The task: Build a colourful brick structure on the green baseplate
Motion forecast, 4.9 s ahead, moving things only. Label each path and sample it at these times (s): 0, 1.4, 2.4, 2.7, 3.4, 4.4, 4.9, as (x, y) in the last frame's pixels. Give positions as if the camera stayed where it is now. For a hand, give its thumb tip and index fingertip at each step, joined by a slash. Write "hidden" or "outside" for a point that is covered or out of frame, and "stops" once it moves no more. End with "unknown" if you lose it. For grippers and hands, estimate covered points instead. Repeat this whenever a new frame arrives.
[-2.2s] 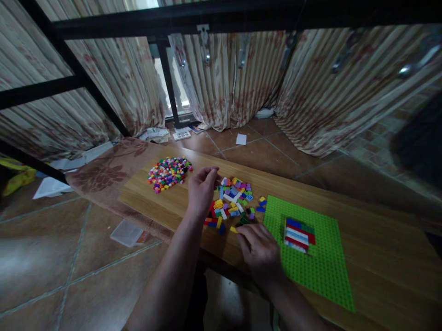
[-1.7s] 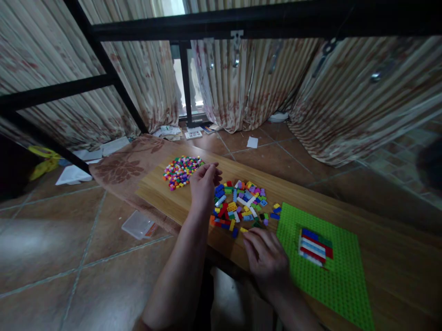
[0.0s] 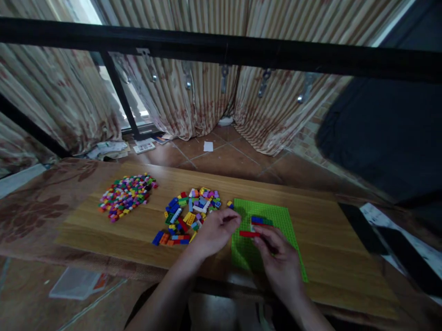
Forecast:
long red brick: (249, 234) (259, 237) stops
left hand: (240, 220)/(243, 224) (251, 235)/(256, 235) (251, 232)/(255, 233) (250, 232)/(255, 234) (250, 226)/(252, 236) (252, 228)/(253, 234) (255, 235)/(253, 233)
right hand: (257, 238)/(251, 230) (271, 242)/(265, 240) (271, 239)/(274, 232) (270, 235)/(273, 232) (279, 229)/(276, 230) (277, 233)/(277, 232) (273, 235)/(274, 239)

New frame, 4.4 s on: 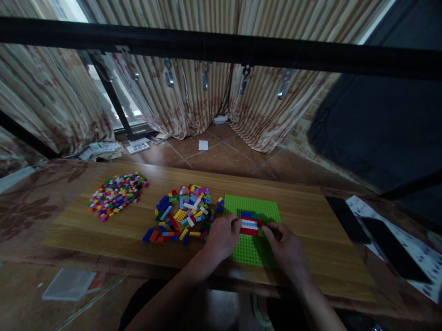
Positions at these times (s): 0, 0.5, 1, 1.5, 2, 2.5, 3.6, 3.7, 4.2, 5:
long white brick: (197, 203) (197, 203) hidden hidden hidden (260, 204) (247, 212) (248, 212) (248, 213) (250, 216)
left hand: (241, 223)/(242, 229) (244, 229)/(242, 228) (195, 189)/(202, 198) (148, 184)/(158, 186) (159, 181)/(169, 185) (231, 208)/(236, 209) (242, 209)/(245, 214) (242, 210)/(245, 214) (242, 210)/(245, 215) (239, 208)/(237, 201)
right hand: (265, 227)/(266, 227) (261, 229)/(263, 233) (221, 215)/(218, 216) (186, 207)/(188, 208) (187, 205)/(187, 206) (260, 210)/(259, 206) (254, 212)/(247, 208) (255, 209)/(249, 207) (255, 210)/(250, 209) (260, 204)/(256, 206)

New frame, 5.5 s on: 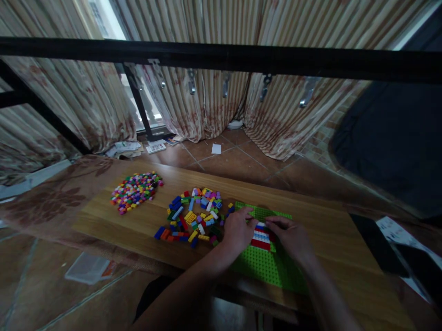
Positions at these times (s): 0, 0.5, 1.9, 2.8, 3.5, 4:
left hand: (256, 221)/(255, 209) (224, 197)/(224, 190) (224, 201)/(227, 204) (177, 180)/(180, 184) (157, 178)/(160, 181) (163, 180)/(164, 180)
right hand: (266, 221)/(265, 220) (249, 223)/(246, 220) (250, 226)/(247, 221) (212, 217)/(209, 215) (199, 206)/(196, 206) (187, 222)/(187, 215)

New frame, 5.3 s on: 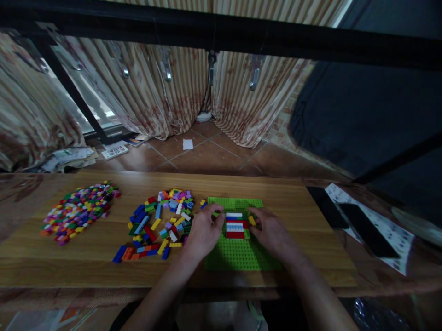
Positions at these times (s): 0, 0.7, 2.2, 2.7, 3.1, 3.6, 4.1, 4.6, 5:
left hand: (222, 214)/(225, 212) (226, 218)/(229, 214) (225, 220)/(230, 216) (226, 221)/(229, 214) (228, 226)/(228, 216) (214, 210)/(219, 205) (203, 217)/(210, 222) (205, 217)/(215, 221) (207, 215)/(215, 221)
right hand: (254, 228)/(246, 210) (255, 225)/(248, 214) (246, 225)/(240, 216) (248, 214)/(245, 207) (243, 219)/(242, 216) (255, 208)/(256, 207) (159, 203)/(156, 194) (156, 211)/(155, 206) (152, 221)/(150, 216)

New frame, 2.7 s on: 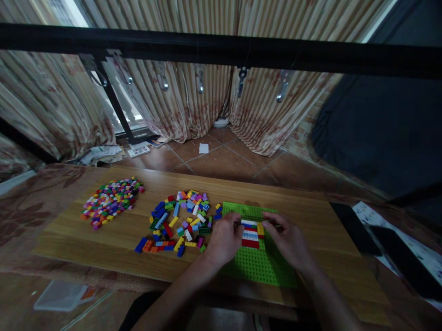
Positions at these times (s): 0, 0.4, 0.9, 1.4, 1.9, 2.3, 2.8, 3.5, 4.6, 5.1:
small white and yellow brick piece: hidden hidden hidden hidden hidden hidden (176, 205) (237, 217) (235, 221) (234, 220)
small pink and lime brick piece: hidden hidden hidden hidden hidden hidden (174, 208) (235, 213) (228, 222) (223, 221)
left hand: (241, 227)/(244, 221) (243, 233)/(243, 223) (231, 214)/(236, 210) (224, 219)/(229, 225) (225, 219)/(233, 225) (227, 218)/(233, 225) (214, 214)/(224, 218) (231, 214)/(231, 214) (232, 218)/(234, 222) (225, 216)/(227, 217)
right hand: (264, 222)/(261, 216) (259, 227)/(257, 225) (272, 217)/(272, 217) (178, 201)/(175, 192) (175, 209)/(174, 203) (171, 218)/(169, 213) (180, 211)/(177, 201) (233, 227)/(234, 208) (231, 231)/(230, 218) (230, 229)/(231, 216)

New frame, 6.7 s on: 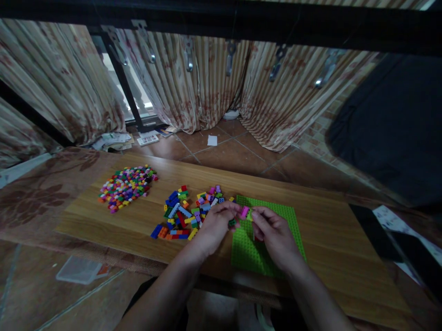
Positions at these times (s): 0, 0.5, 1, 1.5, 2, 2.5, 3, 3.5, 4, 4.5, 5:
small white and yellow brick piece: (251, 214) hidden hidden hidden hidden (240, 217) (227, 208) hidden hidden hidden hidden
small pink and lime brick piece: (244, 211) (252, 214) (252, 212) (241, 212) (221, 202) (199, 192) (185, 199) (189, 202) hidden hidden hidden
dark green brick: hidden hidden hidden hidden hidden hidden (217, 224) (217, 224) (222, 222) (252, 221) (272, 218)
left hand: (239, 212)/(244, 213) (251, 208)/(251, 219) (247, 206)/(248, 218) (251, 207)/(251, 219) (244, 207)/(247, 219) (200, 186)/(204, 193) (184, 187)/(191, 192) (187, 187)/(194, 192) (196, 188)/(196, 191) (256, 215)/(256, 217) (257, 210)/(258, 214)
right hand: (252, 213)/(248, 215) (256, 208)/(249, 212) (258, 206)/(252, 214) (256, 208)/(248, 215) (254, 207)/(247, 213) (245, 207)/(240, 210) (232, 207)/(226, 202) (223, 226)/(218, 219) (224, 226)/(219, 221) (251, 227)/(250, 217) (278, 222)/(274, 217)

